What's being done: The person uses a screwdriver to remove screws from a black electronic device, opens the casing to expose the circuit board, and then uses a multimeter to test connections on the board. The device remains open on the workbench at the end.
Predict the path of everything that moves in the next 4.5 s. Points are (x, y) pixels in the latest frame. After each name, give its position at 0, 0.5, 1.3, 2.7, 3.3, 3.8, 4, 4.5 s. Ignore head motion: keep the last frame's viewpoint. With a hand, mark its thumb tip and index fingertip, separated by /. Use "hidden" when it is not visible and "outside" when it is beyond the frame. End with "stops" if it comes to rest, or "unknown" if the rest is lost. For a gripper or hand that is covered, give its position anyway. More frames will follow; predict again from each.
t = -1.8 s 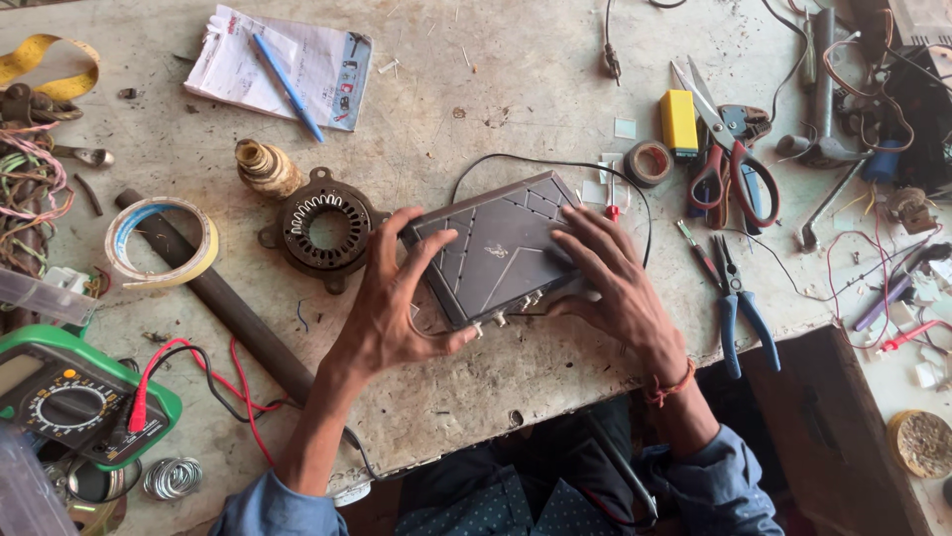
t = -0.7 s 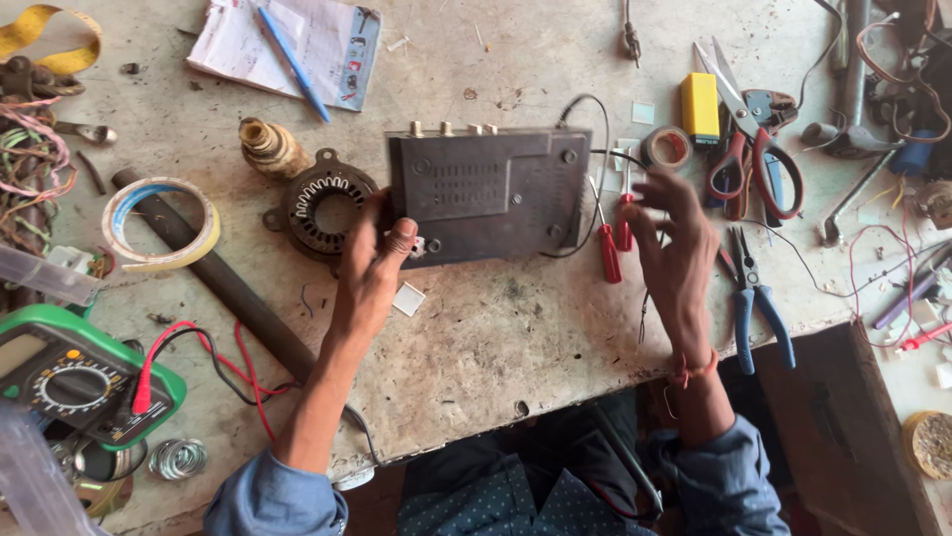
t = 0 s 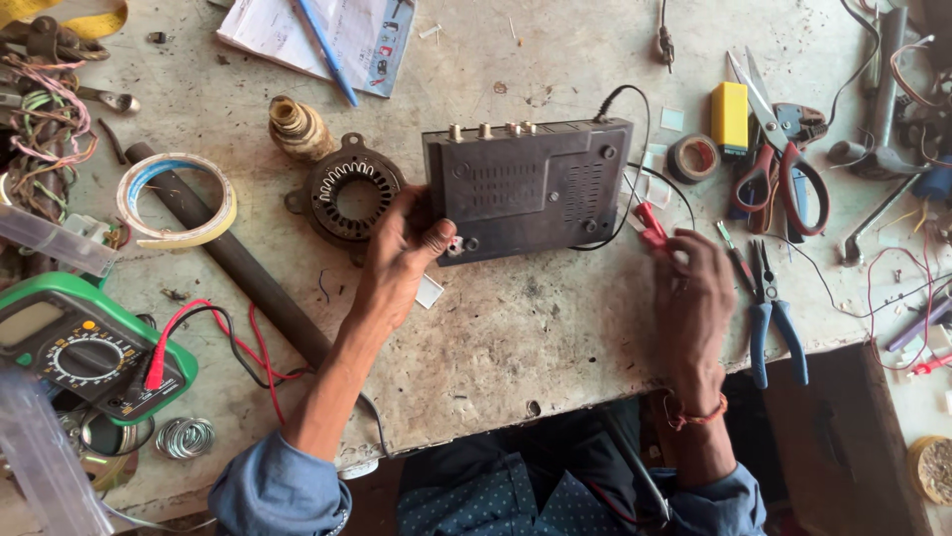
red-handled screwdriver: (649, 226) (560, 300) (491, 275) hidden hidden hidden hidden hidden
left hand: (454, 225)/(447, 201) (472, 233)/(462, 209) (479, 233)/(466, 214) (472, 227)/(460, 213) stops
right hand: (662, 252)/(674, 242) (574, 315)/(580, 288) (531, 311)/(495, 269) (484, 295)/(452, 282) (487, 292)/(462, 289) (493, 280)/(457, 270) (495, 272)/(489, 264) (489, 272)/(485, 260)

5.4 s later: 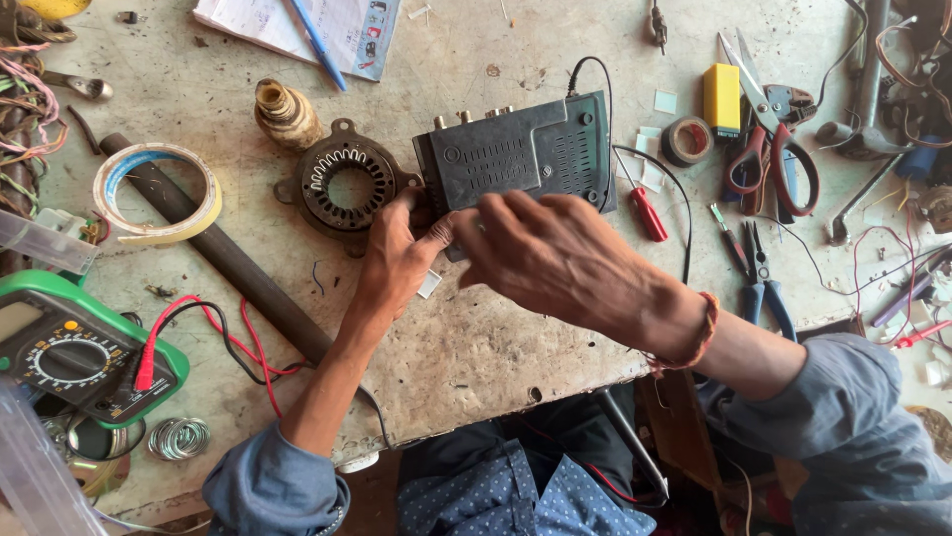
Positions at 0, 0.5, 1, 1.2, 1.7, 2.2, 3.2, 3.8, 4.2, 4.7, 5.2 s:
red-handled screwdriver: hidden (478, 251) (579, 228) (630, 207) (639, 209) (617, 202) (627, 202) (618, 200) (621, 203) (619, 201) (611, 211)
left hand: (464, 215)/(451, 203) (466, 213)/(455, 200) (455, 210)/(443, 195) (451, 207)/(442, 188) (450, 205)/(441, 184) (454, 205)/(440, 182) (456, 208)/(440, 197) (460, 204)/(446, 189) stops
right hand: (488, 243)/(474, 245) (500, 255)/(485, 257) (586, 240)/(576, 219) (631, 221)/(639, 202) (643, 219)/(655, 202) (617, 213)/(637, 206) (633, 210)/(656, 202) (645, 214)/(635, 205) (638, 212)/(645, 205) (629, 210)/(641, 208) (633, 224)/(624, 211)

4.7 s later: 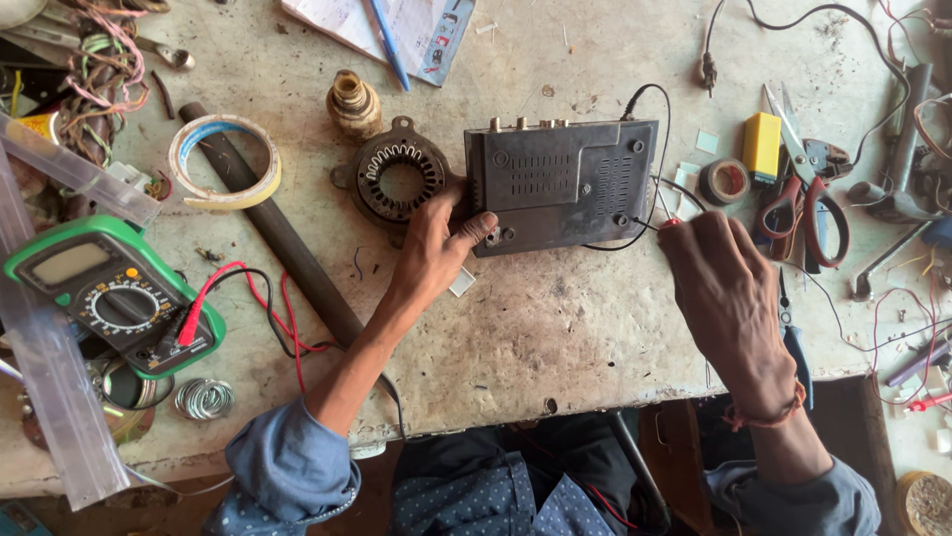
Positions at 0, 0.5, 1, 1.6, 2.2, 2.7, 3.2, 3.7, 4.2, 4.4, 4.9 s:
black set-top box with circuit board: (561, 186) (563, 186) (564, 185) (565, 186) (564, 180) (584, 196) (567, 211) (568, 206) (567, 217) (561, 237) (550, 258)
dark patterned top cover: hidden hidden hidden hidden hidden (581, 180) (566, 202) (563, 199) (681, 110) (688, 145) (694, 153)
red-handled screwdriver: (663, 229) (658, 237) (666, 230) (664, 234) (669, 238) (736, 221) (691, 239) stops
left hand: (499, 215)/(486, 199) (499, 215)/(487, 197) (500, 215)/(487, 194) (500, 217)/(487, 196) (496, 211)/(482, 182) (482, 211)/(507, 182) (491, 262)/(509, 186) (524, 292)/(496, 160) (509, 304)/(499, 168) (494, 315)/(503, 183) (473, 332)/(499, 209)
right hand: (663, 241)/(675, 241) (667, 255)/(660, 241) (665, 246)/(678, 219) (668, 255)/(667, 241) (679, 249)/(692, 236) (735, 225)/(745, 219) (687, 233)/(714, 210) (579, 258)/(563, 214) (731, 158)/(727, 144) (686, 162)/(672, 146) (654, 274)/(660, 243)

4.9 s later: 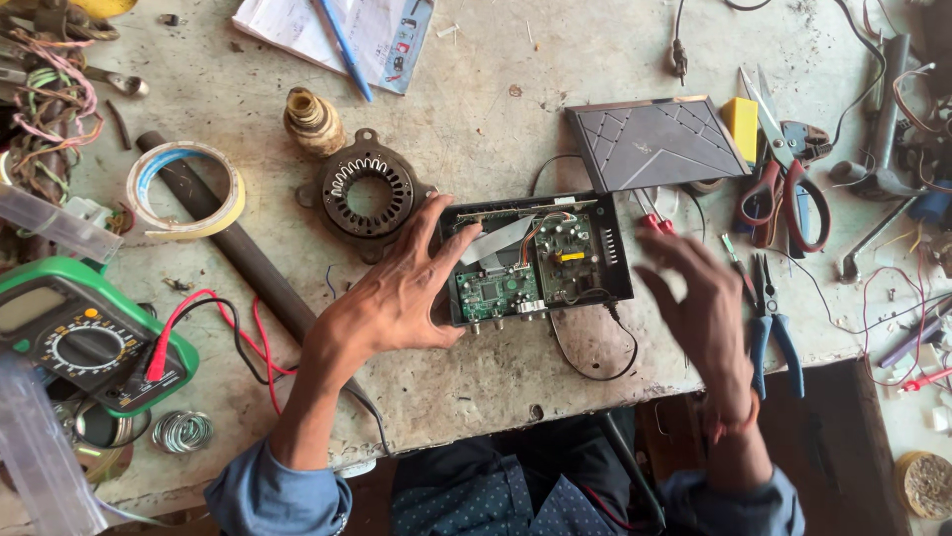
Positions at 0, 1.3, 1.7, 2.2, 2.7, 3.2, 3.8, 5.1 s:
black set-top box with circuit board: (533, 258) (526, 260) (532, 254) (528, 259) (517, 262) (527, 224) stops
thin black power cable: (699, 217) (703, 263) (735, 225) (749, 240) (671, 360) (590, 308) (653, 323) (642, 380)
left hand: (458, 338)/(474, 214) (469, 334)/(469, 210) (483, 329)/(482, 202) (481, 335)/(487, 210) (456, 329)/(443, 208) (494, 297)/(477, 187) (558, 376)/(564, 344) (482, 432)/(483, 430)
right hand: (637, 268)/(641, 236) (703, 286)/(715, 262) (728, 267)/(729, 239) (815, 345)/(829, 328) outside (607, 386)/(590, 336) (524, 321)/(512, 297) (517, 421)/(512, 422)

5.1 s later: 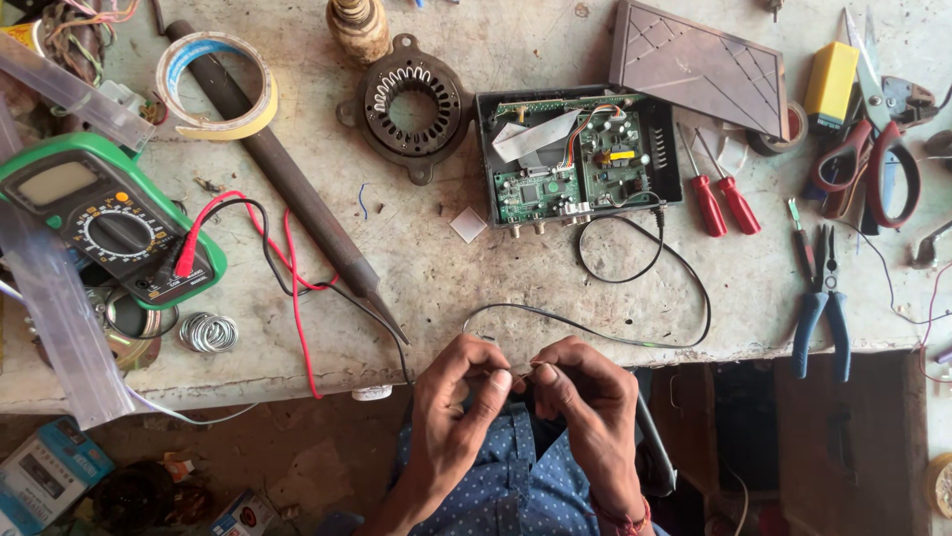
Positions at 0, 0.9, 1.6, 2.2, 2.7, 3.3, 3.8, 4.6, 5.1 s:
thin black power cable: (684, 339) (708, 338) (712, 336) (719, 335) (722, 335) stops
left hand: (503, 375)/(504, 373) (477, 355)/(473, 348) (497, 358)/(493, 349) (507, 338)/(512, 339) (512, 346)/(515, 341) (522, 353)/(521, 348) stops
right hand: (539, 369)/(534, 370) (512, 387)/(502, 381) (521, 362)/(516, 360) (538, 357)/(529, 359) (552, 366)/(538, 361) (542, 365)/(536, 364) (558, 357)/(543, 354) (543, 371)/(537, 364) (557, 358)/(545, 353)

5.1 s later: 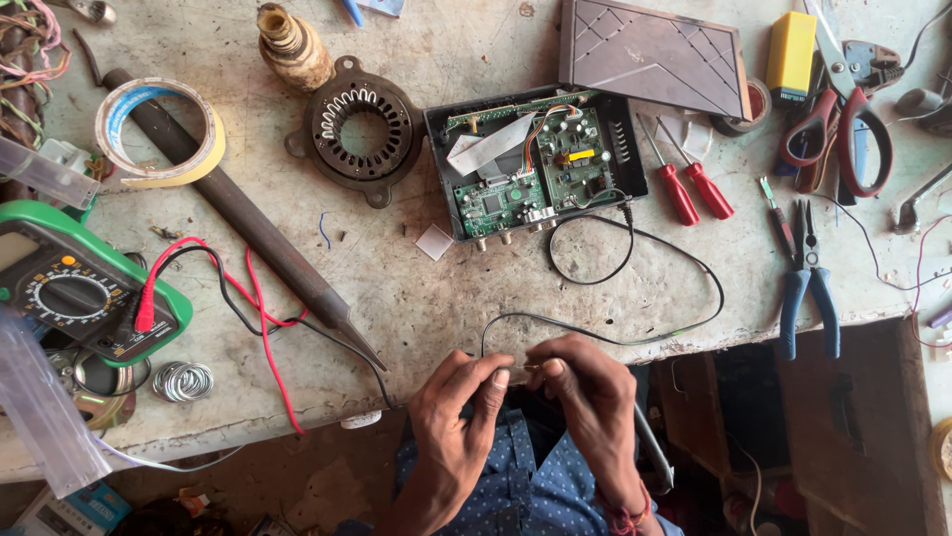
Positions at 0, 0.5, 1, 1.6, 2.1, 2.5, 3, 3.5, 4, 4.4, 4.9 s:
thin black power cable: (708, 320) (708, 319) (710, 319) (710, 319) (709, 320) (710, 320) (709, 320) (692, 326) (669, 324) (661, 323) (651, 322)
left hand: (505, 369)/(507, 356) (517, 383)/(516, 360) (525, 386)/(525, 365) (522, 388)/(519, 367) (521, 394)/(517, 373) (509, 389)/(506, 382) (485, 400)/(488, 393) (424, 454)/(427, 442) (430, 437)/(433, 427) (436, 427)/(435, 418) (445, 420)/(440, 411)
right hand: (542, 364)/(530, 359) (535, 384)/(528, 375) (536, 370)/(543, 380) (545, 377)/(534, 373) (530, 377)/(533, 386) (539, 373)/(537, 380) (505, 403)/(507, 401) (502, 405)/(500, 394) (516, 384)/(517, 373) stops

